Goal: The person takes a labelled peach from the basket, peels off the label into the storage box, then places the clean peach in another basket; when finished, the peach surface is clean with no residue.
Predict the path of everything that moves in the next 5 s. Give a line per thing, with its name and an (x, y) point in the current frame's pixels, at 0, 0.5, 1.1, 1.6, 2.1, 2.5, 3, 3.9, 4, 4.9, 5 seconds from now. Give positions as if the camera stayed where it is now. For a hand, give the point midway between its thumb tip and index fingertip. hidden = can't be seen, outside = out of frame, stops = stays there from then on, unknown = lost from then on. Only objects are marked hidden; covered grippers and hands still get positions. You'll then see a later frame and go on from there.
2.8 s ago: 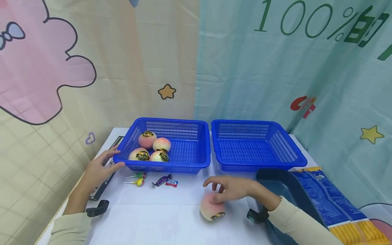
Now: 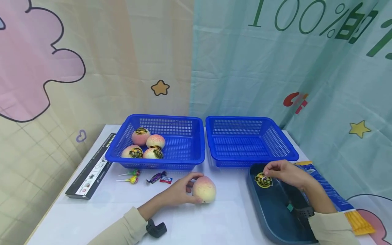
pink and yellow peach: (204, 190) (204, 190) (204, 190) (204, 190) (204, 191) (205, 192) (207, 191) (229, 149) (229, 150) (225, 153) (225, 153)
black and gold sticker: (263, 180) (259, 185) stops
right hand: (264, 178) (258, 182) (259, 184) (277, 156) (291, 152) stops

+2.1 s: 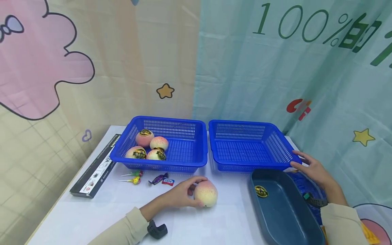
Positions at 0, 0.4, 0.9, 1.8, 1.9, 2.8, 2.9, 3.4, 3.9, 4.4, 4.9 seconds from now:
pink and yellow peach: (206, 194) (206, 194) (208, 193) (231, 152) (231, 154) (227, 157) stops
left hand: (204, 193) (204, 193) (210, 192) (233, 152) (233, 154) (225, 141) (217, 138) (125, 145) (115, 155) stops
right hand: (294, 158) (294, 160) (295, 159) (295, 159) (295, 159) (295, 159) (295, 159) (295, 159) (295, 126) (188, 128) (157, 146)

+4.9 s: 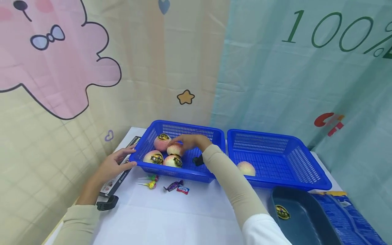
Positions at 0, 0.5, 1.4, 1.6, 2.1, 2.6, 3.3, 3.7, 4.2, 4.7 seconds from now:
pale yellow peach: (175, 150) (180, 143) (225, 221) (224, 219) (224, 214) (224, 213) (224, 213) (225, 211) stops
black and gold sticker: hidden (178, 147) (226, 227) (224, 222) (225, 211) (226, 209) (225, 211) (227, 208) (233, 208) (296, 212)
left hand: (135, 158) (134, 157) (134, 157) (134, 156) (134, 156) (134, 156) (217, 209) (224, 213) stops
right hand: (173, 151) (177, 143) (223, 217) (222, 212) (222, 215) (223, 212) (226, 211) (229, 205) (240, 205) (298, 208)

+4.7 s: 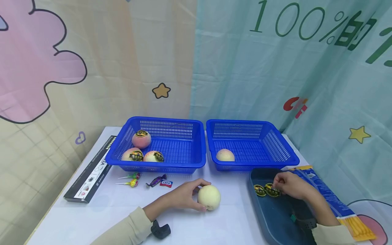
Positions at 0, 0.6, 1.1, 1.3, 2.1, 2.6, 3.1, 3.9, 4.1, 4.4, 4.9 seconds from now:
pale yellow peach: (209, 197) (209, 197) (209, 197) (209, 197) (209, 197) (217, 160) (224, 132) (224, 145) stops
left hand: (208, 199) (207, 199) (207, 198) (207, 198) (207, 199) (215, 160) (224, 132) (222, 143) (222, 138) (181, 139) (116, 155)
right hand: (274, 186) (278, 189) (279, 188) (279, 188) (280, 164) (293, 155) (293, 157) (292, 157) (292, 156) (293, 154) (239, 125)

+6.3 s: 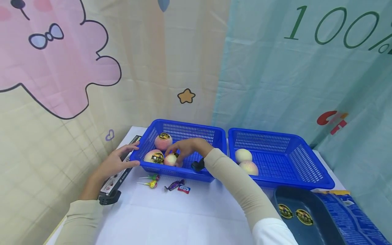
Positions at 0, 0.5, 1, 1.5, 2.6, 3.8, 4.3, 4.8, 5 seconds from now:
pink and yellow peach: (172, 161) (175, 160) (199, 149) (230, 199) (228, 212) (226, 202) stops
black and gold sticker: hidden hidden (205, 143) (236, 196) (230, 209) (230, 201) (296, 212) (290, 230) (290, 229)
left hand: (138, 157) (138, 157) (137, 156) (136, 155) (185, 180) (229, 204) stops
right hand: (169, 163) (172, 161) (195, 152) (226, 201) (227, 201) (233, 198) (299, 209) (289, 227) (289, 226)

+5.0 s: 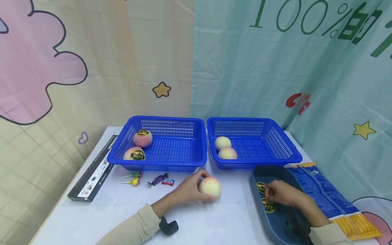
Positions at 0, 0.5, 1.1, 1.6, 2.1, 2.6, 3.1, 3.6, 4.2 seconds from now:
pink and yellow peach: (209, 189) (209, 189) (234, 147) (249, 145) (246, 156) stops
left hand: (211, 190) (212, 191) (236, 148) (250, 146) (245, 155) (230, 139) (127, 144) (115, 154) (116, 156)
right hand: (267, 202) (277, 169) (295, 155) (296, 155) (295, 155) (295, 155) (284, 135) (182, 123) (140, 136)

